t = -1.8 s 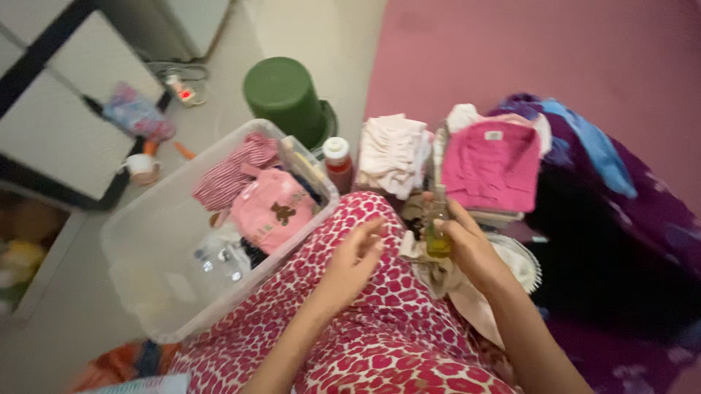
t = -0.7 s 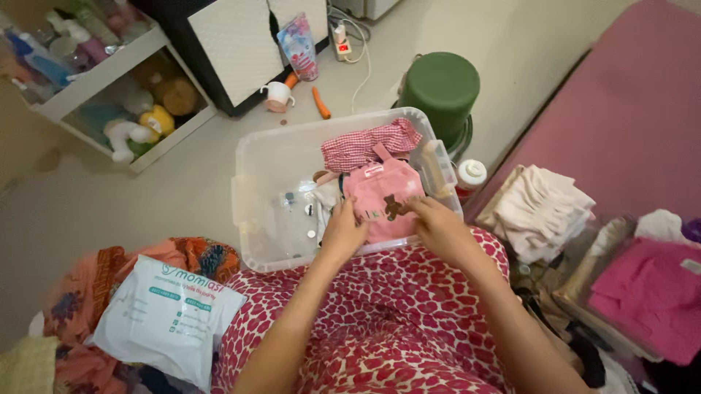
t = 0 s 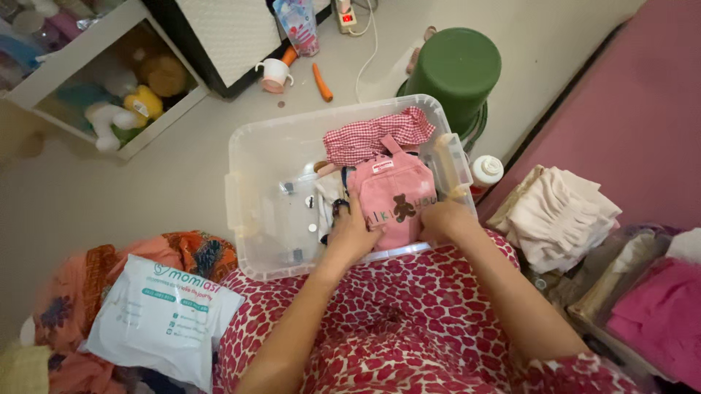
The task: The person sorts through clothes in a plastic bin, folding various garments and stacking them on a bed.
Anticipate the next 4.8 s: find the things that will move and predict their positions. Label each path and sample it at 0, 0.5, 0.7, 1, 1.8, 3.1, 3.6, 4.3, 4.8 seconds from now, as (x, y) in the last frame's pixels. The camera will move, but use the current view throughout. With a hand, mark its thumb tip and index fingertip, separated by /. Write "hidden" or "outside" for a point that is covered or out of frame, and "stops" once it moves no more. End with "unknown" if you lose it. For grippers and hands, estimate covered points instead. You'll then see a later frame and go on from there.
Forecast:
pink teddy bear overalls: (392, 197) (394, 199) (394, 196) (389, 197) (407, 205) (407, 205) (389, 193) (419, 176) (431, 176)
left hand: (382, 232)/(348, 187) (387, 226)/(384, 213) (385, 228)/(383, 212) (386, 227)/(381, 212) (477, 275)/(489, 262) (476, 277)/(489, 269) (376, 231)/(355, 200) (351, 210)/(336, 197) (368, 205)/(371, 194)
right hand: (425, 239)/(430, 232) (414, 243)/(413, 239) (412, 245)/(415, 242) (416, 247)/(413, 250) (564, 293)/(563, 285) (554, 335)/(562, 317) (393, 236)/(384, 201) (434, 184)/(431, 169) (448, 184)/(452, 163)

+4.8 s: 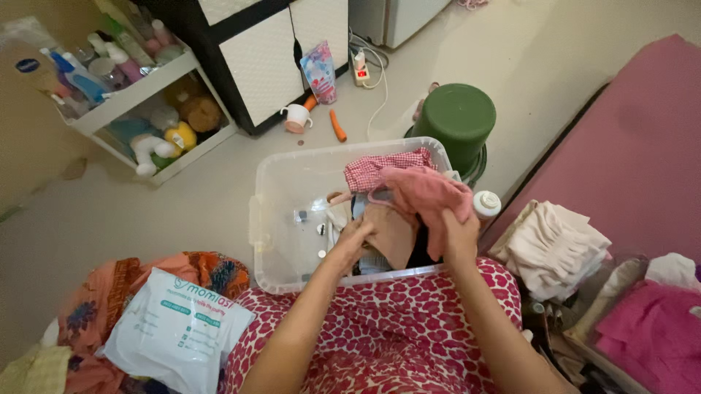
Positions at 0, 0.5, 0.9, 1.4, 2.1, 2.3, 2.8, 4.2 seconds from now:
pink teddy bear overalls: (429, 199) (415, 217) (582, 284) (522, 360) outside outside outside outside
folded light blue and navy shorts: (383, 216) (383, 216) (383, 216) (383, 216) (383, 216) (383, 216) (383, 216) (364, 190)
left hand: (372, 226)/(376, 216) (389, 242)/(404, 220) (461, 280)/(475, 281) (456, 305)/(485, 316) outside outside (586, 367)/(594, 365) (330, 232)/(314, 199)
right hand: (445, 207)/(449, 188) (412, 252)/(421, 207) (549, 312)/(580, 277) (501, 385)/(508, 356) outside outside outside (381, 205)/(379, 183)

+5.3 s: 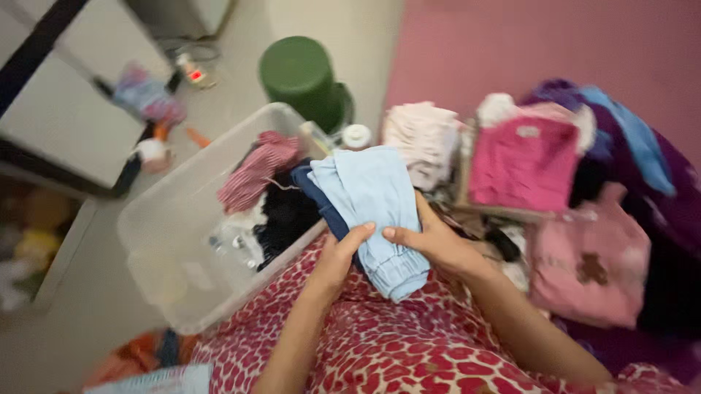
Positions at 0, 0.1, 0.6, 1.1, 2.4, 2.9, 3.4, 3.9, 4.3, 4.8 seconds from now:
folded light blue and navy shorts: (370, 217) (429, 217) (681, 264) outside stops
black pleated garment: (287, 213) (287, 213) (287, 213) (287, 213) (279, 210) (232, 184) (314, 257) (330, 292) (295, 344) (327, 330)
left hand: (368, 227)/(368, 209) (411, 226)/(411, 213) (556, 283)/(538, 253) (497, 234)/(504, 217) (265, 245)/(266, 246) (210, 218)/(190, 221) (272, 266)/(271, 245) (293, 313)/(289, 297) (252, 342)/(254, 314) (308, 366)/(281, 316)
right hand: (390, 231)/(398, 188) (432, 231)/(439, 191) (652, 279)/(681, 252) (558, 212)/(563, 183) (295, 197)/(283, 185) (258, 185)/(243, 170) (340, 249)/(336, 241) (348, 297)/(347, 213) (343, 339)/(327, 247) (354, 313)/(335, 278)

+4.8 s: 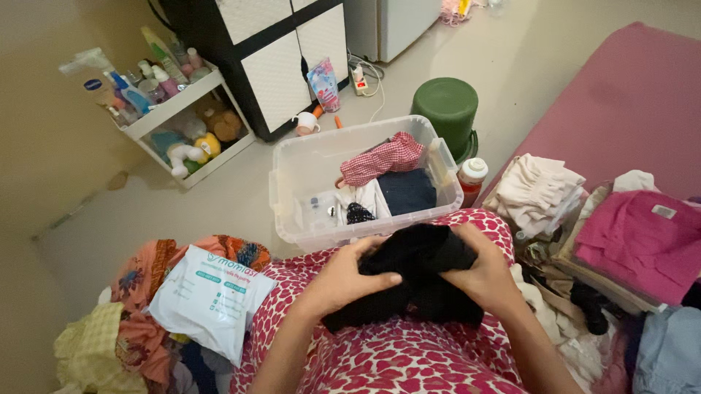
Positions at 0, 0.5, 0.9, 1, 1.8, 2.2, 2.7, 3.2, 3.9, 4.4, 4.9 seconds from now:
black pleated garment: (411, 276) (434, 269) (436, 271) (430, 280) (429, 261) (429, 272) (542, 338) (601, 369) (663, 355) outside (672, 367)
left hand: (399, 280)/(388, 240) (405, 261)/(392, 218) (410, 268)/(404, 244) (410, 262)/(404, 242) (427, 250)/(409, 221) (433, 260)/(411, 227) (602, 308)/(580, 253) (684, 376)/(679, 279) (687, 343)/(700, 253) (620, 350)/(630, 309) (599, 331)/(606, 294)
right hand: (440, 274)/(439, 238) (451, 277)/(458, 225) (459, 283)/(458, 241) (470, 296)/(458, 244) (422, 289)/(464, 239) (463, 311)/(468, 251) (607, 343)/(610, 293) outside outside outside outside

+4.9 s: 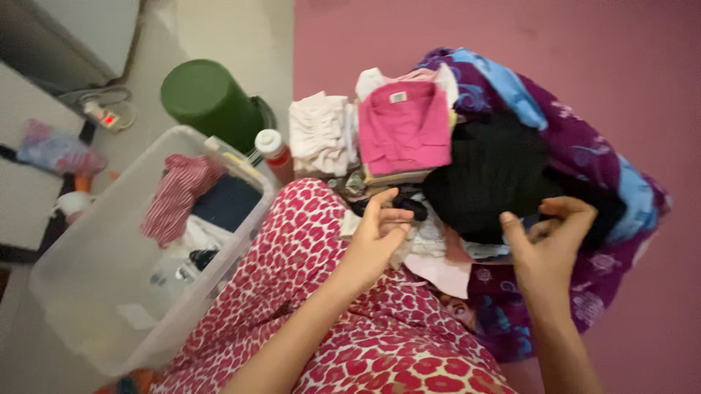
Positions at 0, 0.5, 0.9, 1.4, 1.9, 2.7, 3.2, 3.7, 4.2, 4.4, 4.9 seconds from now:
white garment with black dotted trim: (205, 246) (205, 246) (205, 246) (205, 246) (185, 259) (184, 196) (290, 233) (350, 230) (341, 233) stops
folded dark denim garment: (228, 202) (228, 202) (228, 202) (228, 202) (228, 202) (228, 202) (228, 202) (228, 202) (228, 202) (234, 215) (242, 228)
left hand: (404, 229)/(395, 194) (275, 244)/(276, 221) (141, 270)/(132, 259) (159, 281)/(126, 269) (160, 284)/(137, 268) (130, 280)/(106, 266) (183, 225)/(237, 200) (288, 234)/(281, 223) (198, 240)/(189, 226) (183, 230)/(173, 219) (176, 237)/(166, 229)
right hand: (502, 219)/(544, 204) (320, 250)/(315, 243) (238, 237)/(231, 236) (189, 256)/(217, 216) (196, 256)/(189, 228) (176, 189)/(163, 142) (198, 226)/(163, 199) (290, 257)/(260, 214) (201, 211)/(183, 195) (216, 213)/(209, 191) (242, 223)/(228, 206)

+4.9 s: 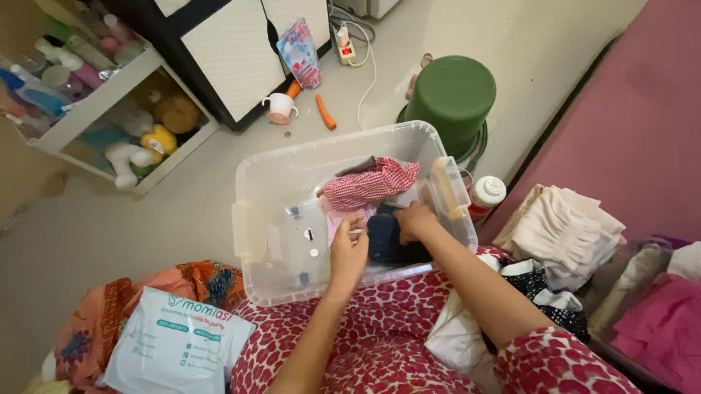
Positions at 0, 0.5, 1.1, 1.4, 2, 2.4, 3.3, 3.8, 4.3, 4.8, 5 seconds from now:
folded dark denim garment: (394, 235) (404, 267) (497, 324) (501, 369) (496, 365) (496, 340) stops
red gingham garment: (369, 184) (369, 184) (369, 184) (369, 184) (369, 184) (369, 184) (359, 209) (419, 233) (514, 389) outside outside
left hand: (364, 232)/(361, 216) (355, 229)/(367, 208) (461, 327)/(489, 336) outside/(501, 361) (479, 381)/(459, 321) (419, 299)/(420, 274) (352, 257)/(354, 240) (362, 252)/(395, 277) (516, 378)/(504, 322) outside/(522, 351) outside/(530, 353)
right hand: (407, 242)/(402, 213) (460, 294)/(448, 272) outside/(627, 353) outside outside/(540, 386) (478, 358)/(476, 304) (383, 212)/(382, 195) (432, 244)/(433, 214) outside/(552, 365) outside outside

